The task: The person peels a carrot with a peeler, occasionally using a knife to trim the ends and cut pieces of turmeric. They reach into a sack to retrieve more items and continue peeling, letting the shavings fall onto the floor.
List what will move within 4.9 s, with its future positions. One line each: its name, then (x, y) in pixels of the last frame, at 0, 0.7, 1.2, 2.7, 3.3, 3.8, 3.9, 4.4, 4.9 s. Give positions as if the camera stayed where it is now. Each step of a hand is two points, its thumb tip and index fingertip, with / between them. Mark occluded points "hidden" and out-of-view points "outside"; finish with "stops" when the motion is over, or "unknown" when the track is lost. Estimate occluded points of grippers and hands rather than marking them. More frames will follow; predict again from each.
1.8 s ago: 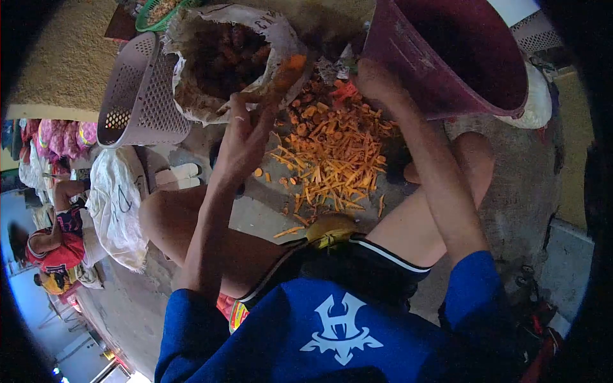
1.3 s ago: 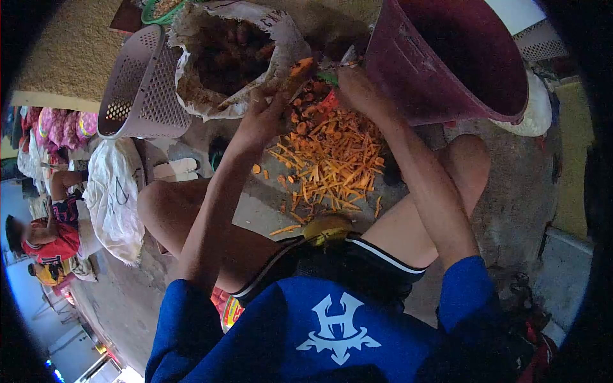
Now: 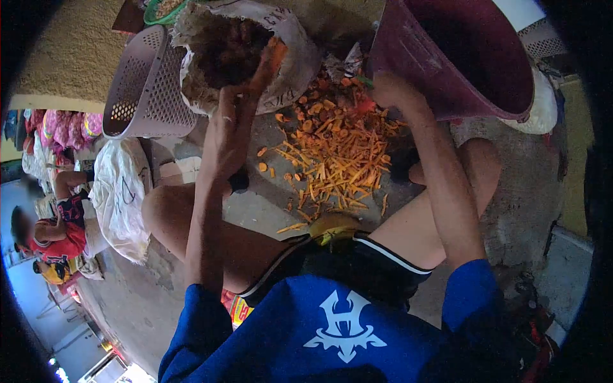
long carrot: (263, 75) (268, 85) (276, 88) (279, 150) (275, 136) (276, 133) (279, 137) (280, 139) (271, 137)
green-handled knife: (358, 79) (321, 71) (336, 64) (329, 64) (350, 46) (313, 104) (340, 45) (370, 25) (335, 70)
red-orange plastic peeler: (364, 102) (330, 109) (346, 99) (306, 79) (319, 62) (278, 130) (315, 60) (331, 43) (303, 87)
left hand: (254, 106)/(247, 94) (269, 85)/(273, 86) (271, 96)/(276, 89) (275, 95)/(293, 91) (267, 94)/(283, 89) (267, 91)/(292, 91) (271, 95)/(295, 93) (271, 91)/(294, 89) (263, 88)/(288, 83)
right hand: (371, 91)/(382, 89) (321, 88)/(333, 77) (332, 81)/(340, 76) (304, 87)/(308, 65) (309, 66)/(317, 50) (284, 123)/(284, 93) (306, 72)/(316, 52) (321, 51)/(332, 36) (292, 98)/(296, 69)

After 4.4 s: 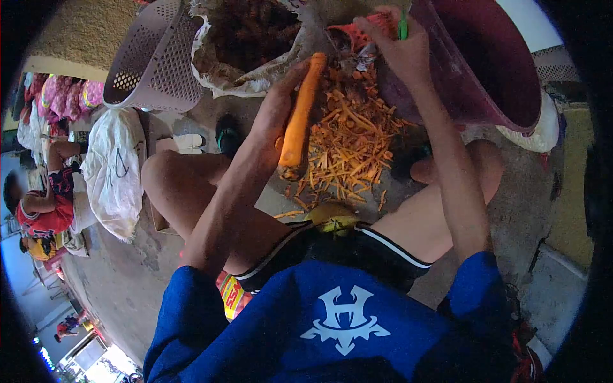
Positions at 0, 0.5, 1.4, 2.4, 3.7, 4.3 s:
green-handled knife: (404, 21) (374, 54) (365, 79) (341, 70) (345, 88) (359, 77)
red-orange plastic peeler: (364, 31) (339, 65) (329, 95) (338, 103) (317, 113) (326, 95)
left hand: (300, 67)/(320, 69) (294, 61)/(318, 62) (296, 65)/(312, 63) (295, 62)/(311, 63) (288, 56)/(301, 51) (295, 61)/(310, 65)
right hand: (354, 36)/(365, 25) (329, 73)/(333, 48) (323, 95)/(327, 67) (349, 84)/(350, 62) (305, 121)/(307, 89) (319, 93)/(322, 71)

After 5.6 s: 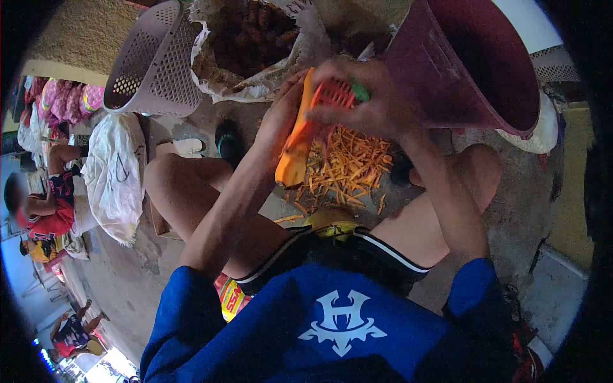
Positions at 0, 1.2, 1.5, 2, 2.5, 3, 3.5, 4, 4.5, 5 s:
long carrot: (299, 129) (300, 132) (299, 132) (295, 129) (298, 128) (296, 124) (302, 129) (306, 92) (322, 136) (304, 100)
green-handled knife: (355, 86) (404, 24) (377, 68) (409, 27) (397, 30) (390, 42) (405, 23) (396, 35) (433, 35) (342, 88)
red-orange plastic peeler: (326, 102) (368, 35) (345, 75) (376, 38) (363, 42) (349, 68) (372, 34) (381, 59) (414, 55) (329, 113)
left hand: (297, 81)/(313, 76) (306, 78)/(318, 73) (306, 81)/(319, 78) (312, 79)/(320, 71) (302, 74)/(317, 78) (299, 72)/(317, 68) (312, 83)/(325, 87) (281, 91)/(283, 72) (344, 143)/(355, 132) (323, 94)/(321, 93)
right hand: (317, 106)/(321, 79) (357, 33)/(371, 24) (336, 82)/(343, 56) (370, 25)/(385, 23) (353, 41)/(366, 26) (336, 74)/(341, 53) (377, 12)/(399, 10) (378, 53)/(394, 29) (413, 47)/(429, 34) (355, 101)/(358, 80)

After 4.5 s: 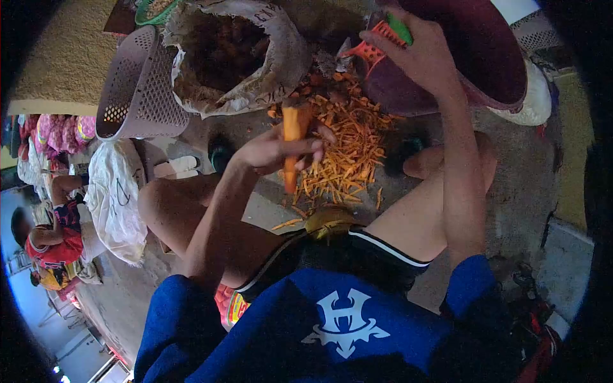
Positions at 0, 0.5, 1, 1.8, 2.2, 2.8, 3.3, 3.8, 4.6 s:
long carrot: (293, 142) (276, 107) (283, 116) (286, 102) (289, 107) (288, 110) (282, 110) (293, 111) (276, 98)
green-handled knife: (391, 19) (312, 90) (351, 62) (316, 79) (357, 72) (344, 66) (348, 62) (342, 75) (322, 69)
red-orange plastic peeler: (374, 44) (303, 117) (354, 93) (330, 106) (358, 99) (343, 95) (348, 91) (345, 103) (324, 103)
left hand: (313, 145)/(328, 132) (292, 99)/(292, 98) (298, 118)/(295, 111) (296, 106)/(289, 100) (294, 114)/(285, 104) (298, 116)/(286, 105) (295, 113)/(293, 110) (297, 117)/(297, 113) (284, 99)/(287, 109)
right hand: (371, 35)/(387, 19) (327, 101)/(327, 79) (353, 79)/(360, 74) (337, 86)/(338, 84) (355, 84)/(367, 84) (344, 85)/(350, 77) (349, 80)/(362, 76) (335, 91)/(352, 85) (328, 94)/(331, 78)

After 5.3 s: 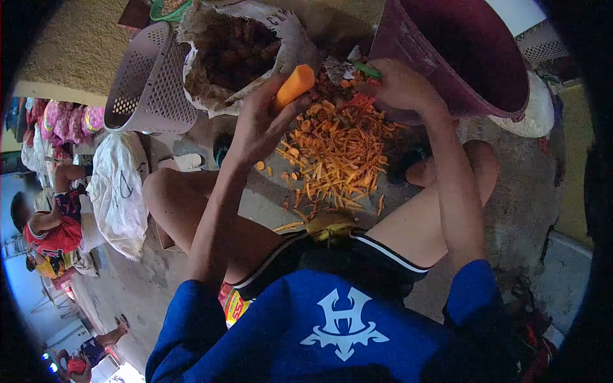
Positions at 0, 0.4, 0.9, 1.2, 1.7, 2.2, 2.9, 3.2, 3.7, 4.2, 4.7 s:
long carrot: (290, 91) (349, 69) hidden hidden hidden hidden hidden hidden hidden hidden hidden
short thick carrot: hidden hidden hidden hidden hidden (248, 26) (291, 50) (301, 66) (293, 77) (277, 78) (298, 105)
green-handled knife: (357, 66) (342, 111) (345, 84) (354, 83) (352, 82) (360, 79) (344, 54) (335, 57) (329, 68) (371, 35) (329, 66)
red-orange plastic peeler: (359, 102) (360, 138) (360, 115) (363, 108) (362, 104) (370, 109) (349, 87) (331, 97) (328, 101) (354, 65) (299, 96)
left hand: (307, 101)/(301, 86) (349, 88)/(335, 87) (227, 24)/(231, 22) (234, 45)/(228, 35) (250, 41)/(236, 36) (231, 26)/(241, 18) (278, 48)/(292, 44) (295, 63)/(299, 58) (295, 67)/(294, 63) (261, 58)/(277, 46) (283, 74)/(306, 74)
right hand: (356, 86)/(366, 74) (351, 125)/(364, 114) (355, 98)/(367, 88) (363, 90)/(376, 82) (363, 89)/(376, 78) (370, 91)/(381, 81) (350, 76)/(354, 58) (338, 80)/(335, 56) (332, 82)/(328, 64) (348, 56)/(361, 48) (302, 90)/(304, 53)

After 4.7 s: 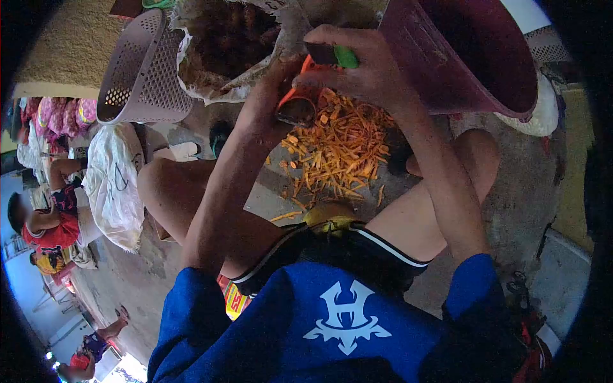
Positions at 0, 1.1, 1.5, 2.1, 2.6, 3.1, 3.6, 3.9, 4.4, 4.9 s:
short thick carrot: (300, 96) (297, 97) (296, 101) (291, 97) (290, 103) (292, 97) stops
green-handled knife: (335, 55) (361, 48) (383, 14) (357, 55) (362, 44) (385, 12) (349, 76) (377, 33) (349, 57) (387, 11)
red-orange plastic peeler: (302, 86) (326, 61) (348, 27) (325, 66) (324, 54) (346, 27) (309, 84) (337, 43) (303, 77) (350, 25)
right hand: (305, 80)/(308, 40) (320, 61)/(331, 33) (336, 32)/(347, 14) (317, 62)/(324, 37) (318, 65)/(325, 39) (335, 33)/(348, 17) (320, 61)/(330, 32) (331, 37)/(346, 16) (316, 71)/(319, 41) (337, 32)/(347, 13)

